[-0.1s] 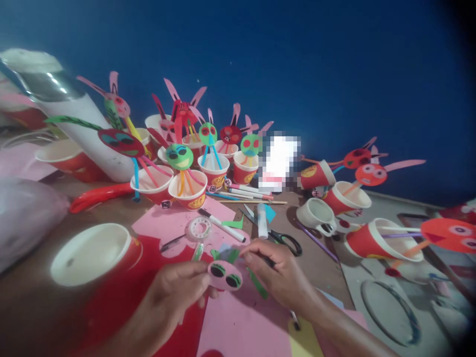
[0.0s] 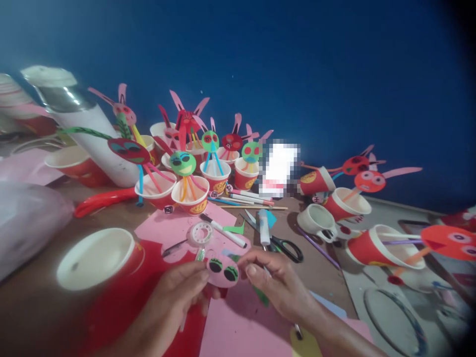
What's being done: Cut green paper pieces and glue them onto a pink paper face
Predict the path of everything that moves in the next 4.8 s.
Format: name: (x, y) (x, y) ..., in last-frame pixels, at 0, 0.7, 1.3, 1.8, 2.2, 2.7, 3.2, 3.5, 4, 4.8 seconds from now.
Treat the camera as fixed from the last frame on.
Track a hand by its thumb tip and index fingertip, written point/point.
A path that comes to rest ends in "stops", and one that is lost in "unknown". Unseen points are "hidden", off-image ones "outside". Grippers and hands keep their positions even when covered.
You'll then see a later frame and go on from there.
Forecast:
pink paper face with straw legs: (222, 272) (226, 281) (216, 282) (203, 265) (202, 268) (201, 272) (205, 280) (204, 285) (211, 287) (208, 296)
green paper ear with black marks: (235, 263) (235, 263) (235, 263) (235, 263) (235, 263) (231, 269) (231, 273) (235, 270) (233, 268) (229, 273)
left hand: (209, 270)/(220, 279) (221, 278)/(214, 286) (213, 271)/(205, 279) (205, 256)/(197, 259) (203, 257)/(195, 261) (203, 259)/(196, 265) (206, 266)/(197, 271) (210, 269)/(196, 274) (216, 279)/(206, 278) (219, 289)/(222, 273)
right hand: (246, 267)/(240, 275) (234, 282)/(249, 292) (252, 264)/(245, 263) (261, 256)/(252, 261) (256, 269)/(249, 275) (255, 254)/(248, 254) (244, 258)/(245, 266) (246, 256)/(250, 266) (247, 259)/(250, 271) (245, 262)/(246, 271)

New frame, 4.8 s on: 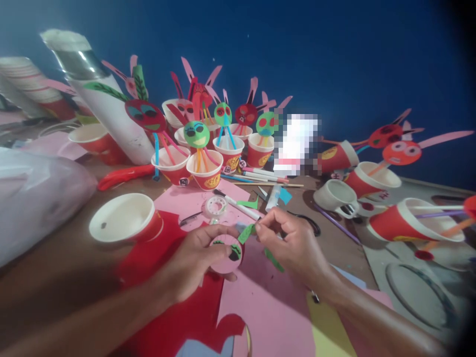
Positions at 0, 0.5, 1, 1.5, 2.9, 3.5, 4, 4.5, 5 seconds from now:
pink paper face with straw legs: (225, 254) (230, 254) (231, 255) (232, 257) (229, 255) (230, 256) (229, 264) (228, 255) (235, 252)
left hand: (236, 248)/(238, 236) (239, 249)/(243, 235) (240, 252)/(245, 238) (242, 253)/(242, 247) (238, 246)/(238, 240) (238, 248)/(237, 241) (237, 247)/(234, 252) (235, 239)/(231, 248) (227, 231)/(236, 228)
right hand: (261, 227)/(262, 235) (264, 229)/(264, 238) (263, 234)/(264, 243) (261, 237)/(262, 244) (244, 241)/(248, 250) (244, 240)/(244, 249) (243, 247)/(250, 260) (242, 242)/(244, 253) (247, 237)/(255, 249)

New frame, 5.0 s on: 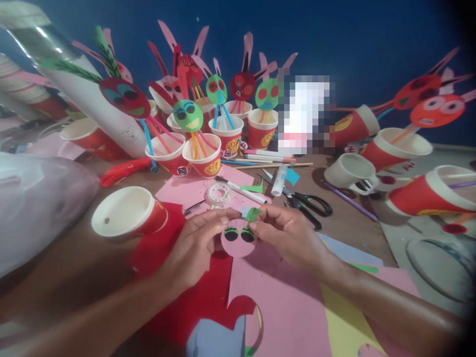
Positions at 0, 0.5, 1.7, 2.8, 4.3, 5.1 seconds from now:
pink paper face with straw legs: (239, 238) (238, 230) (232, 230) (231, 227) (213, 213) (215, 209)
green paper ear with black marks: (253, 214) (254, 209) (240, 205) (240, 204) (219, 194) (221, 191)
left hand: (230, 217)/(238, 214) (227, 216)/(229, 223) (230, 213)/(234, 212) (234, 215)/(237, 210) (214, 199)/(217, 202) (215, 198)/(215, 203)
right hand: (250, 222)/(260, 234) (250, 218)/(255, 228) (247, 223)/(251, 236) (247, 224)/(253, 239) (243, 214)/(241, 219) (238, 212)/(238, 214)

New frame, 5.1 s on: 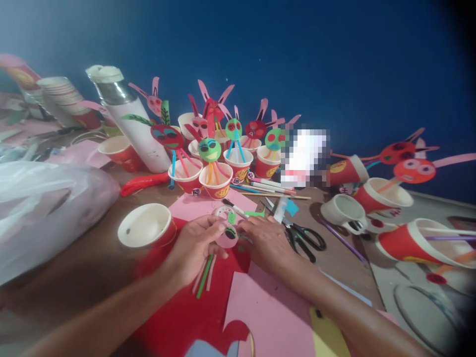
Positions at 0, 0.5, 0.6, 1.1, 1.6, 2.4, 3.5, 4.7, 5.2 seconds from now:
pink paper face with straw legs: (226, 234) (227, 235) (227, 235) (228, 235) (239, 255) (241, 263) (241, 265) (241, 265) (237, 259)
green paper ear with black marks: (232, 218) (233, 218) (233, 218) (236, 216) (253, 237) (258, 253) (258, 255) (256, 253) hidden
green paper ear with black marks: hidden (243, 248) (243, 248) (243, 241) (248, 220) (244, 236) (244, 240) (241, 239) (238, 236)
left hand: (227, 224)/(226, 228) (229, 225)/(227, 228) (230, 225)/(228, 229) (231, 225)/(233, 225) (242, 246)/(244, 233) (244, 257)/(246, 234) (244, 255)/(242, 251) (244, 253)/(239, 254) (243, 246)/(240, 243)
right hand: (242, 236)/(242, 238) (245, 234)/(243, 238) (244, 234)/(241, 238) (246, 227)/(248, 234) (254, 214)/(250, 210) (251, 229)/(247, 231) (253, 234)/(246, 235) (248, 235)/(242, 229) (244, 234)/(244, 236)

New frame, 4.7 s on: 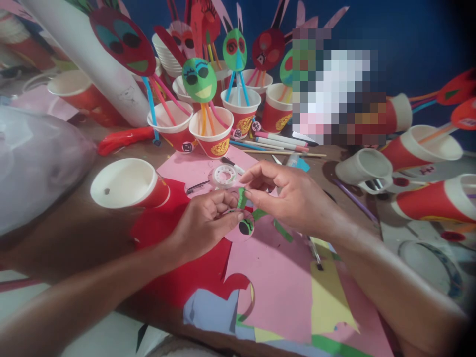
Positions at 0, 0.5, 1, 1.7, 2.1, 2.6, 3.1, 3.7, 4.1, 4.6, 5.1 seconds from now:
pink paper face with straw legs: (240, 225) (236, 219) (237, 222) (235, 216) (226, 198) (231, 200) (236, 206) (233, 201) (230, 196) (229, 196) (235, 189)
green paper ear with black marks: (259, 213) hidden hidden (255, 199) (243, 174) (248, 180) (250, 183) (245, 178) (240, 171) (240, 171) (247, 165)
green paper ear with black marks: (242, 198) (237, 195) (241, 196) (232, 187) (215, 171) (221, 176) (223, 182) (218, 178) (213, 173) (213, 174) (218, 166)
left hand: (245, 213)/(238, 214) (244, 206)/(239, 203) (244, 209)/(236, 208) (232, 196)/(230, 205) (219, 181)/(220, 188) (225, 188)/(227, 196) (230, 193)/(226, 203) (226, 189)/(223, 198) (221, 184)/(217, 194) (219, 183)/(220, 188) (223, 186)/(219, 194)
right hand: (251, 194)/(242, 187) (245, 193)/(244, 195) (245, 201)/(244, 206) (249, 173)/(245, 164) (236, 185)/(237, 191) (231, 186)/(235, 194) (233, 190)/(234, 198) (232, 188)/(227, 187) (231, 196)/(228, 193) (231, 197)/(229, 197) (237, 191)/(240, 195)

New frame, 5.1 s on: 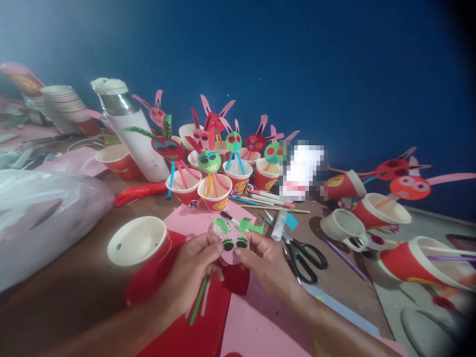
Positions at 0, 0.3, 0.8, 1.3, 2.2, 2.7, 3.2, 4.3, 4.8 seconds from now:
pink paper face with straw legs: (234, 247) (230, 243) (232, 238) (231, 239) (229, 234) (238, 241) (239, 243) (238, 243) (245, 259)
green paper ear with black marks: (245, 225) (239, 221) (243, 217) (244, 218) (240, 213) (251, 221) (253, 223) (252, 222) (259, 236)
green paper ear with black marks: (221, 225) (218, 222) (222, 216) (222, 216) (219, 211) (230, 217) (230, 219) (229, 218) (235, 230)
left hand: (224, 244)/(221, 252) (221, 240)/(217, 245) (222, 242)/(220, 251) (221, 243)/(218, 251) (219, 239)/(215, 248) (227, 247)/(222, 256) (227, 253)/(224, 258) (231, 251)/(226, 258) (233, 263)/(226, 279)
right hand: (236, 249)/(239, 253) (232, 255)/(234, 257) (236, 248)/(241, 258) (235, 249)/(242, 260) (224, 341)/(239, 352) outside (299, 313)/(307, 307) outside (305, 319)/(298, 322)

